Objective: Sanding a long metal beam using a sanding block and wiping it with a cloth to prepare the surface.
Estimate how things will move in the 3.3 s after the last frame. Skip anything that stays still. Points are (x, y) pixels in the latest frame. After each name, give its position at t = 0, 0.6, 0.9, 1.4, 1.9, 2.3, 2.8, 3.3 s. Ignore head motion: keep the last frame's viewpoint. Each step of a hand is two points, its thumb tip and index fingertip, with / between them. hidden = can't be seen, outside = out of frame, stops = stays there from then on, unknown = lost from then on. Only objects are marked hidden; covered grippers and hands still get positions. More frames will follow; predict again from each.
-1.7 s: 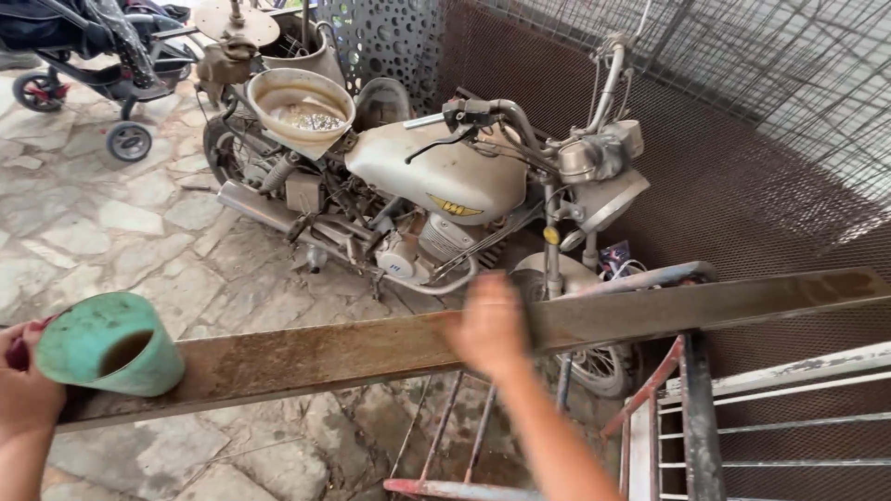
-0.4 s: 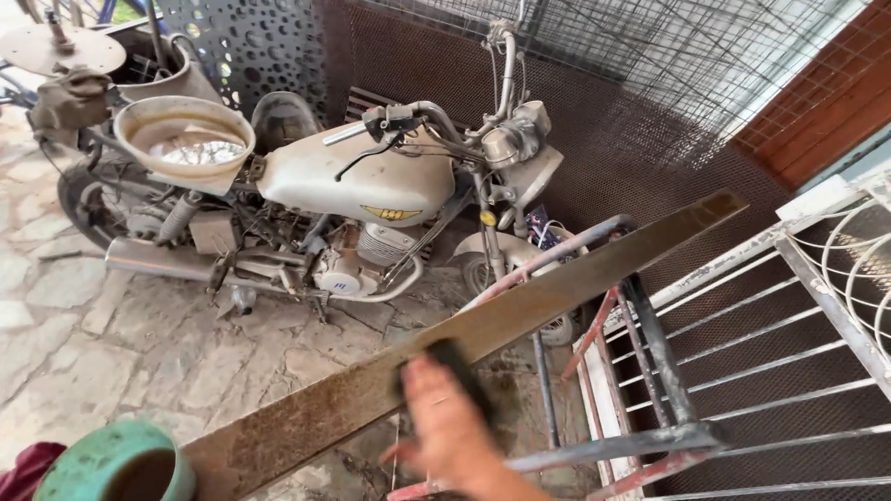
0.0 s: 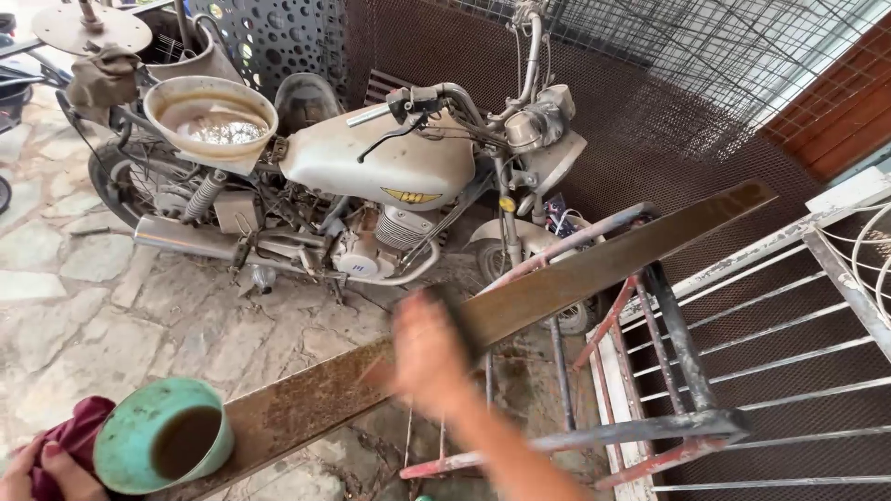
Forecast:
black sandpaper sheet: (443, 331) (463, 353) (398, 371) (452, 323) (394, 364) (433, 341) (448, 308) (420, 353)
maroon cloth: (72, 438) (86, 451) (83, 448) (85, 443) (90, 448) (70, 456) stops
right hand: (376, 365)/(409, 301) (391, 396)/(428, 322) (340, 420)/(370, 343) (382, 338)/(411, 276) (333, 386)/(369, 313) (419, 368)/(404, 300) (367, 313)/(414, 260) (367, 401)/(380, 325)

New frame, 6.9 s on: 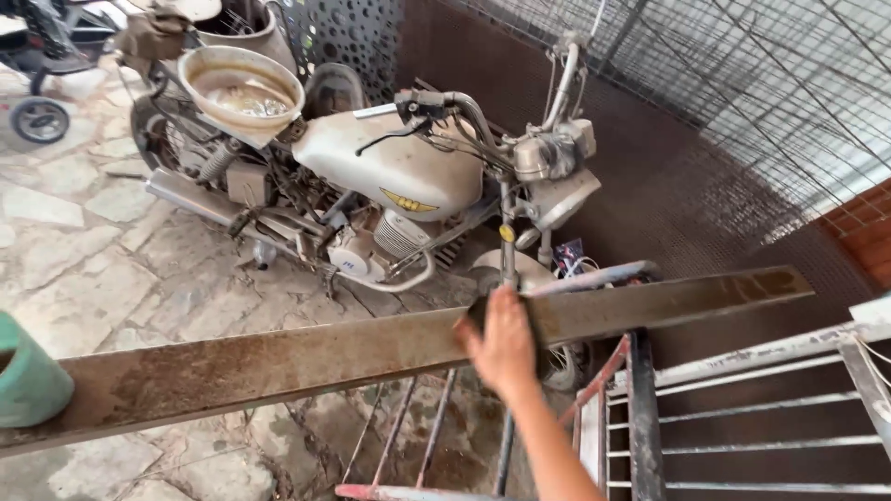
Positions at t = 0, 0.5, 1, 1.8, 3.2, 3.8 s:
black sandpaper sheet: (507, 334) (462, 312) (403, 374) (373, 377) (274, 388) (309, 341)
right hand: (439, 323)/(479, 287) (397, 301)/(440, 269) (337, 374)/(391, 312) (299, 371)/(357, 317) (174, 418)/(272, 324) (196, 354)/(292, 287)

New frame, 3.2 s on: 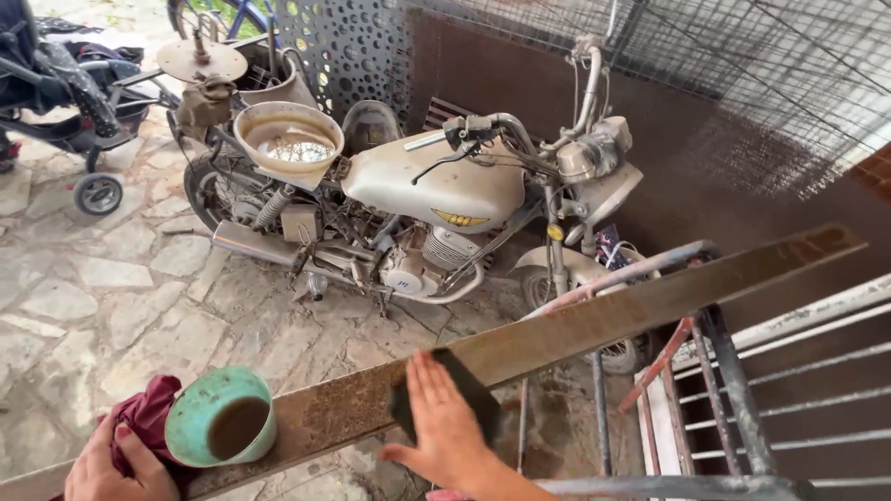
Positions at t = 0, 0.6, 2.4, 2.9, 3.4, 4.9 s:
black sandpaper sheet: (445, 401) (458, 359) (480, 367) (470, 360) (472, 366) hidden
maroon cloth: (143, 424) (143, 429) hidden (515, 405) (727, 294) (378, 392)
right hand: (382, 433)/(421, 350) (375, 382)/(430, 316) (411, 396)/(445, 327) (551, 447)/(506, 431) (710, 293)/(720, 285) (320, 413)/(354, 364)

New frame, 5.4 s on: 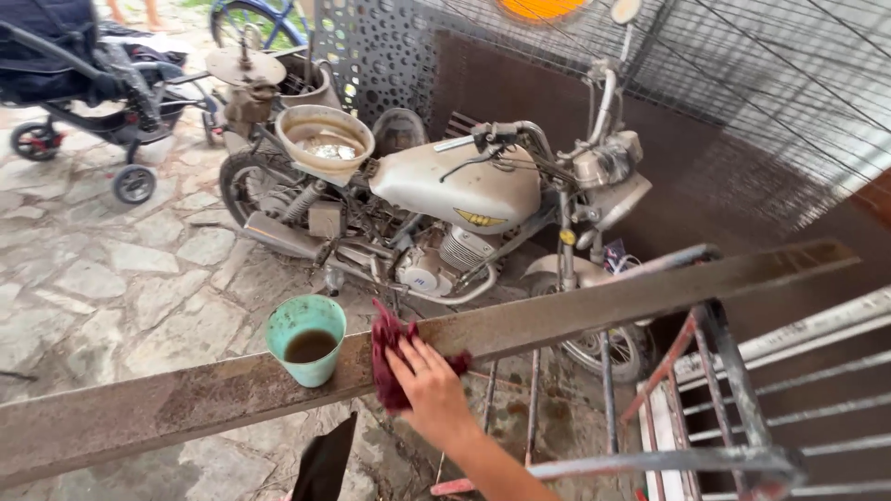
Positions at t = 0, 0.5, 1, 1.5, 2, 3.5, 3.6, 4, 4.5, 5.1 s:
black sandpaper sheet: hidden (382, 411) (476, 330) (476, 335) (476, 335) (476, 335) (476, 335) (476, 335) (476, 335) (477, 325)
maroon cloth: (404, 362) (492, 427) (571, 391) (549, 378) hidden outside outside outside outside outside
right hand: (390, 406)/(386, 351) (480, 463)/(480, 408) (594, 394)/(574, 389) (603, 354)/(558, 356) unknown

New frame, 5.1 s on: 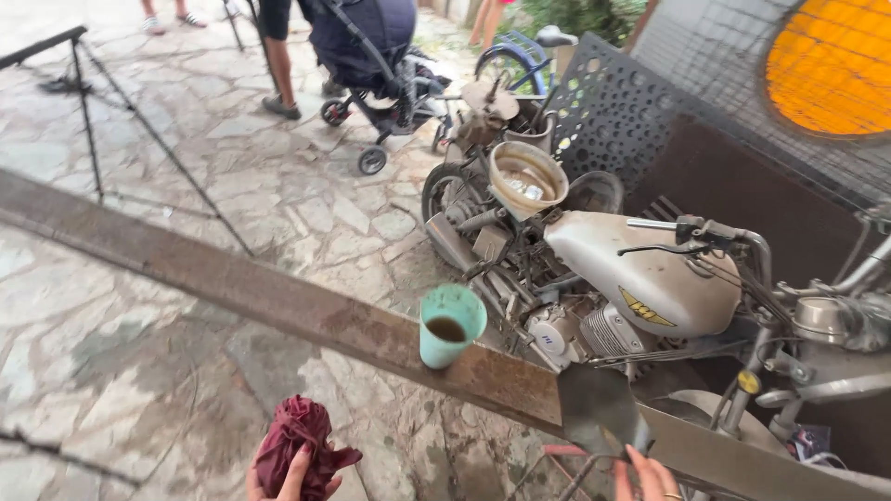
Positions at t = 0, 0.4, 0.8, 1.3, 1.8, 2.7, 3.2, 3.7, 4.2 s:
black sandpaper sheet: (601, 409) (601, 350) (468, 298) (447, 323) (452, 335) (451, 331) (450, 323) (467, 299) (663, 356)
maroon cloth: (298, 445) (277, 305) (349, 275) (350, 277) (349, 277) (395, 336) (393, 339) (389, 341) (373, 345)
left hand: (304, 446)/(274, 439) (302, 319)/(259, 289) (362, 297)/(331, 258) (362, 299)/(335, 259) (362, 298)/(334, 260) (472, 400)/(426, 319) (473, 365)/(435, 331) (473, 364)/(432, 329) (465, 372)/(420, 338)
right hand: (625, 460)/(631, 449) (635, 361)/(647, 372) (498, 311)/(501, 322) (431, 338)/(450, 340) (463, 330)/(468, 344) (459, 337)/(466, 340) (445, 333)/(475, 333) (495, 295)/(502, 296) (698, 379)/(697, 382)

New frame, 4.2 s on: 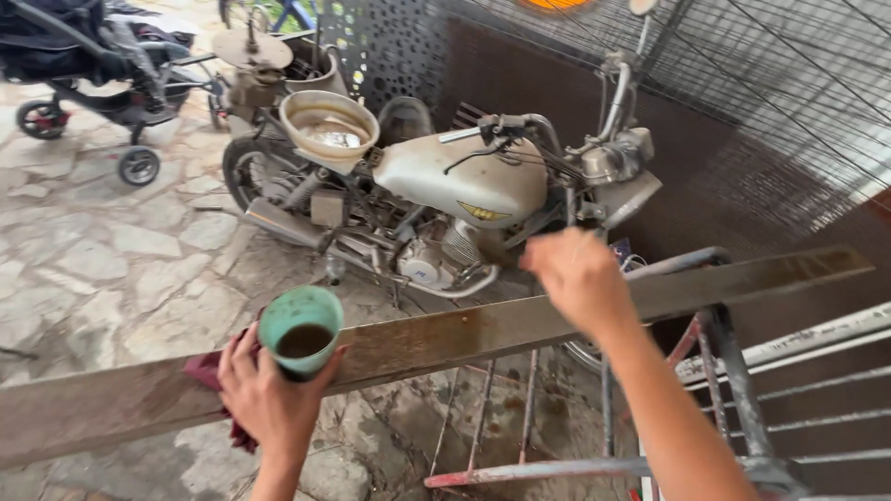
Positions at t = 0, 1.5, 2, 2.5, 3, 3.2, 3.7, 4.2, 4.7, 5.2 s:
black sandpaper sheet: (498, 250) (517, 320) (521, 326) (525, 310) (511, 310) (508, 308) (515, 303) (511, 301) (494, 325) (539, 337)
maroon cloth: (220, 383) (234, 390) (237, 396) (237, 398) (232, 390) (235, 382) (236, 383) (237, 380) (231, 385) (226, 386)
right hand: (529, 259)/(529, 261) (481, 320)/(486, 279) (484, 321)/(502, 283) (482, 305)/(509, 273) (475, 298)/(505, 270) (474, 305)/(504, 274) (469, 291)/(507, 268) (473, 290)/(507, 268) (454, 309)/(486, 277) (499, 329)/(531, 294)

